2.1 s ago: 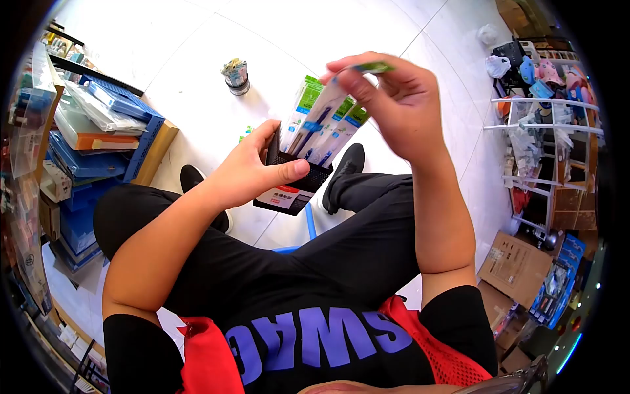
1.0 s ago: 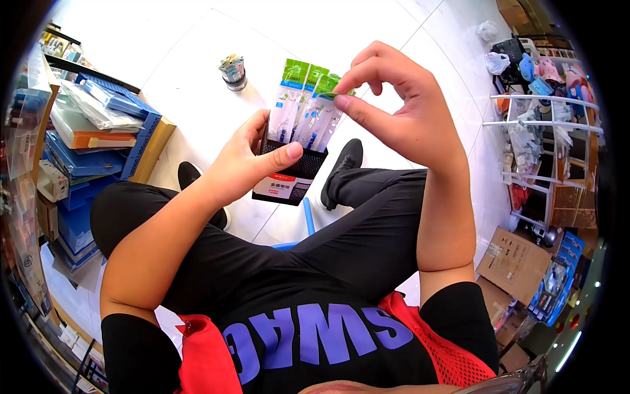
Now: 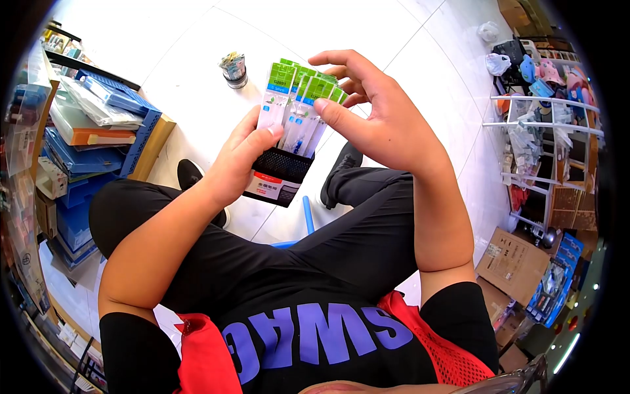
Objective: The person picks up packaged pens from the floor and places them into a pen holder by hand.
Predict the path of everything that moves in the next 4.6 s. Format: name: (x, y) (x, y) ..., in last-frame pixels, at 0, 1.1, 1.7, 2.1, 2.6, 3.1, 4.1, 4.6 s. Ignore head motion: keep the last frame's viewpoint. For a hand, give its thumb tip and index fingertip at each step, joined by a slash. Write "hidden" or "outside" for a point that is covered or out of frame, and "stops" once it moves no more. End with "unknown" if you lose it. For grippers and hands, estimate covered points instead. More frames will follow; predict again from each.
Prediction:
black mesh pen holder: (277, 176) (277, 176) (276, 174) (274, 169) (264, 142) (271, 108) (266, 112) (273, 110)
left hand: (274, 122)/(293, 113) (273, 116)/(290, 110) (266, 111)/(290, 112) (259, 108)/(285, 105) (260, 101)/(263, 89) (273, 131)/(255, 74) (269, 125)/(250, 69) (274, 122)/(256, 67)
right hand: (323, 110)/(318, 64) (320, 118)/(297, 78) (314, 114)/(298, 67) (299, 116)/(326, 36) (276, 157)/(294, 101) (287, 117)/(296, 71) (290, 113)/(293, 72) (294, 99)/(297, 58)

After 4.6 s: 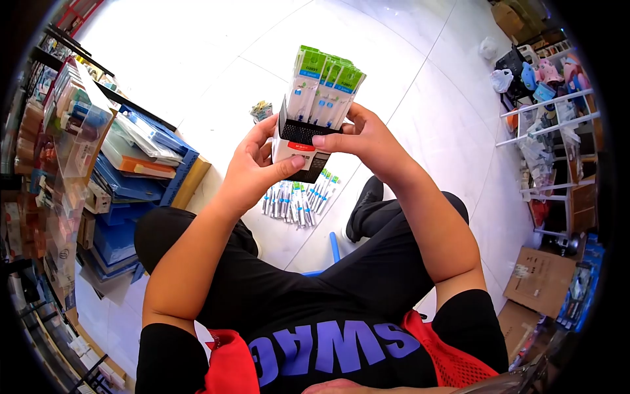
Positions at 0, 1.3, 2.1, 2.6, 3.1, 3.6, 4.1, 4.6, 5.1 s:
black mesh pen holder: (301, 150) (297, 137) (274, 124) (256, 125) (270, 126) (277, 133) (292, 157) (299, 160) (302, 165)
bunch of green-topped packaged pens: hidden hidden hidden (301, 201) (308, 202) (313, 172) (322, 112) hidden hidden
green-topped packaged pen: hidden hidden hidden hidden hidden hidden hidden (338, 121) (364, 95)
left hand: (303, 159)/(286, 117) (294, 151)/(280, 122) (279, 133)/(256, 108) (256, 105)/(254, 97) (271, 110)/(263, 102) (280, 137)/(273, 122) (293, 157)/(302, 134) (303, 161)/(296, 133) (312, 166)/(298, 142)
right hand: (316, 141)/(317, 110) (323, 127)/(315, 109) (308, 130)/(307, 137) (295, 199)/(307, 193) (303, 199)/(309, 197) (292, 148)/(290, 144) (307, 125)/(304, 125) (333, 117)/(330, 118) (385, 83)/(379, 73)

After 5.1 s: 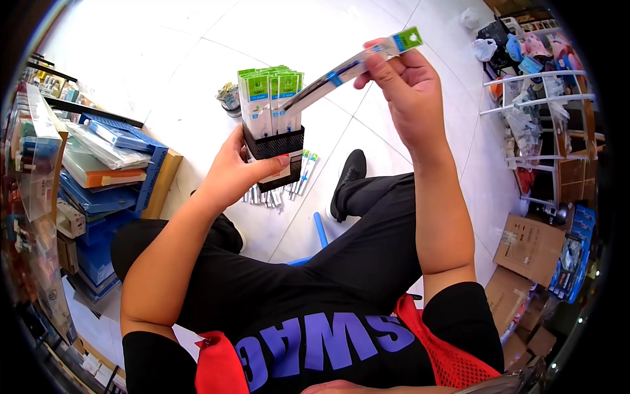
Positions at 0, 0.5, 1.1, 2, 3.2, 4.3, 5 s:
black mesh pen holder: (276, 158) (287, 171) (293, 182) (285, 185) (284, 176) (275, 192) (273, 174)
green-topped packaged pen: (345, 74) (305, 113) (315, 122) (292, 131) hidden hidden hidden
green-topped packaged pen: hidden hidden hidden hidden (317, 103) (286, 133) hidden
left hand: (286, 159)/(269, 130) (296, 178)/(280, 141) (301, 191)/(289, 148) (292, 188)/(285, 147) (295, 177)/(276, 141) (282, 194)/(282, 155) (279, 171)/(269, 141)
right hand: (371, 59)/(362, 46) (315, 112)/(312, 96) (315, 91)/(310, 63) (308, 102)/(300, 103) (348, 78)/(339, 73) (290, 128)/(281, 135) (321, 74)/(320, 81)

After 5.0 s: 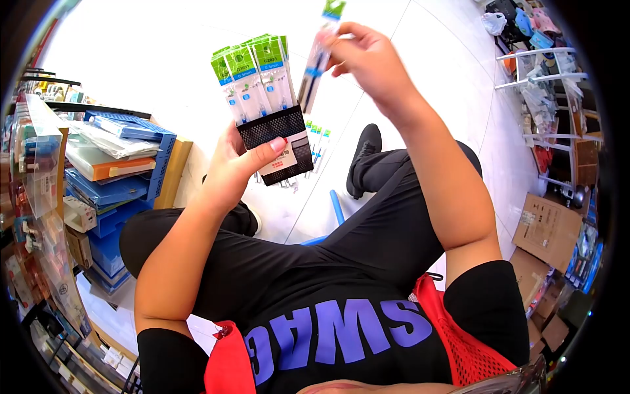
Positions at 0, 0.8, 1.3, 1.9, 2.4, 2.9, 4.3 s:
black mesh pen holder: (278, 145) (285, 153) (288, 154) (292, 160) (294, 164) (289, 167) (287, 152)
green-topped packaged pen: (318, 57) (296, 84) (302, 92) (307, 98) hidden hidden hidden
left hand: (281, 141)/(272, 113) (293, 149)/(277, 114) (297, 151)/(280, 116) (299, 159)/(283, 119) (301, 164)/(285, 121) (292, 166)/(287, 125) (297, 149)/(279, 124)
right hand: (320, 37)/(320, 45) (290, 112)/(306, 33) (294, 96)/(300, 54) (297, 105)/(304, 60) (293, 99)/(287, 86) (295, 78)/(278, 92) (350, 30)/(336, 25)

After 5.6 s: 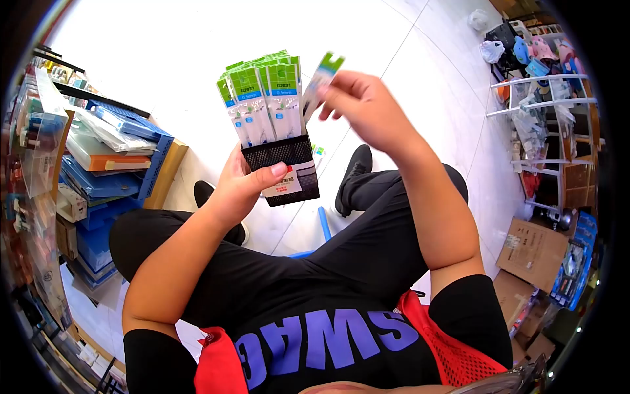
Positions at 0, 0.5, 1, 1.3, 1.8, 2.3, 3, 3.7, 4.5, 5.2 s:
black mesh pen holder: (282, 169) (283, 172) (289, 172) (289, 172) (283, 167) (261, 116) (264, 99) (259, 115) (283, 176) (284, 159)
green-topped packaged pen: (317, 89) (365, 69) (336, 88) (324, 104) (309, 120) hidden hidden hidden hidden hidden
bunch of green-topped packaged pens: hidden hidden hidden hidden hidden hidden (307, 174) hidden hidden (241, 110)
left hand: (284, 166)/(287, 133) (264, 165)/(289, 144) (296, 164)/(277, 128) (301, 164)/(276, 127) (296, 157)/(271, 123) (269, 110)/(241, 90) (280, 76)/(251, 70) (262, 110)/(253, 91) (287, 173)/(282, 125) (292, 151)/(274, 128)
right hand: (322, 91)/(311, 93) (414, 33)/(390, 24) (350, 87)/(345, 80) (332, 106)/(340, 107) (310, 136)/(325, 124) (301, 97)/(308, 108) (308, 164)/(312, 166) (301, 129)/(300, 130) (291, 104)/(288, 102) (395, 44)/(387, 26)

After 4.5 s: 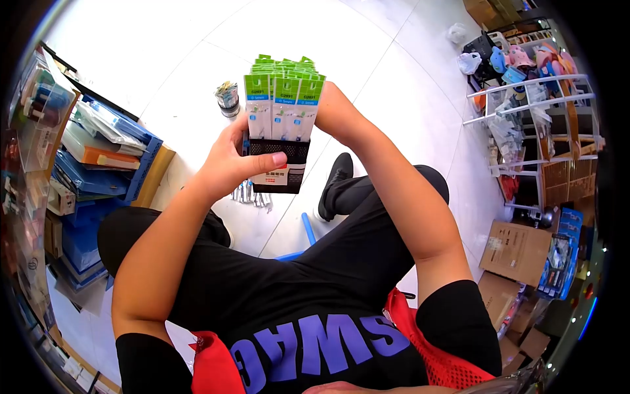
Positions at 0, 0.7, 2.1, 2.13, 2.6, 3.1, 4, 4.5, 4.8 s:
black mesh pen holder: (278, 164) (277, 152) (291, 180) (291, 183) (291, 191) (290, 188) (283, 168) (275, 158) (284, 165)
bunch of green-topped packaged pens: hidden (239, 107) (266, 113) (267, 113) hidden hidden (247, 103) (235, 109) (249, 113)
green-topped packaged pen: hidden hidden hidden hidden hidden hidden (316, 71) (369, 53) (318, 88)
left hand: (283, 159)/(276, 121) (286, 143)/(266, 126) (303, 180)/(290, 137) (302, 183)/(291, 139) (299, 193)/(295, 139) (295, 189)/(290, 137) (291, 163)/(276, 126) (286, 149)/(263, 125) (293, 155)/(272, 132)
right hand: (285, 102)/(281, 101) (378, 50)/(371, 35) (340, 59)/(317, 61) (332, 65)/(311, 70) (305, 86)/(294, 96) (296, 103)/(290, 103) (324, 64)/(311, 73) (408, 38)/(395, 39) (336, 69)/(331, 65)

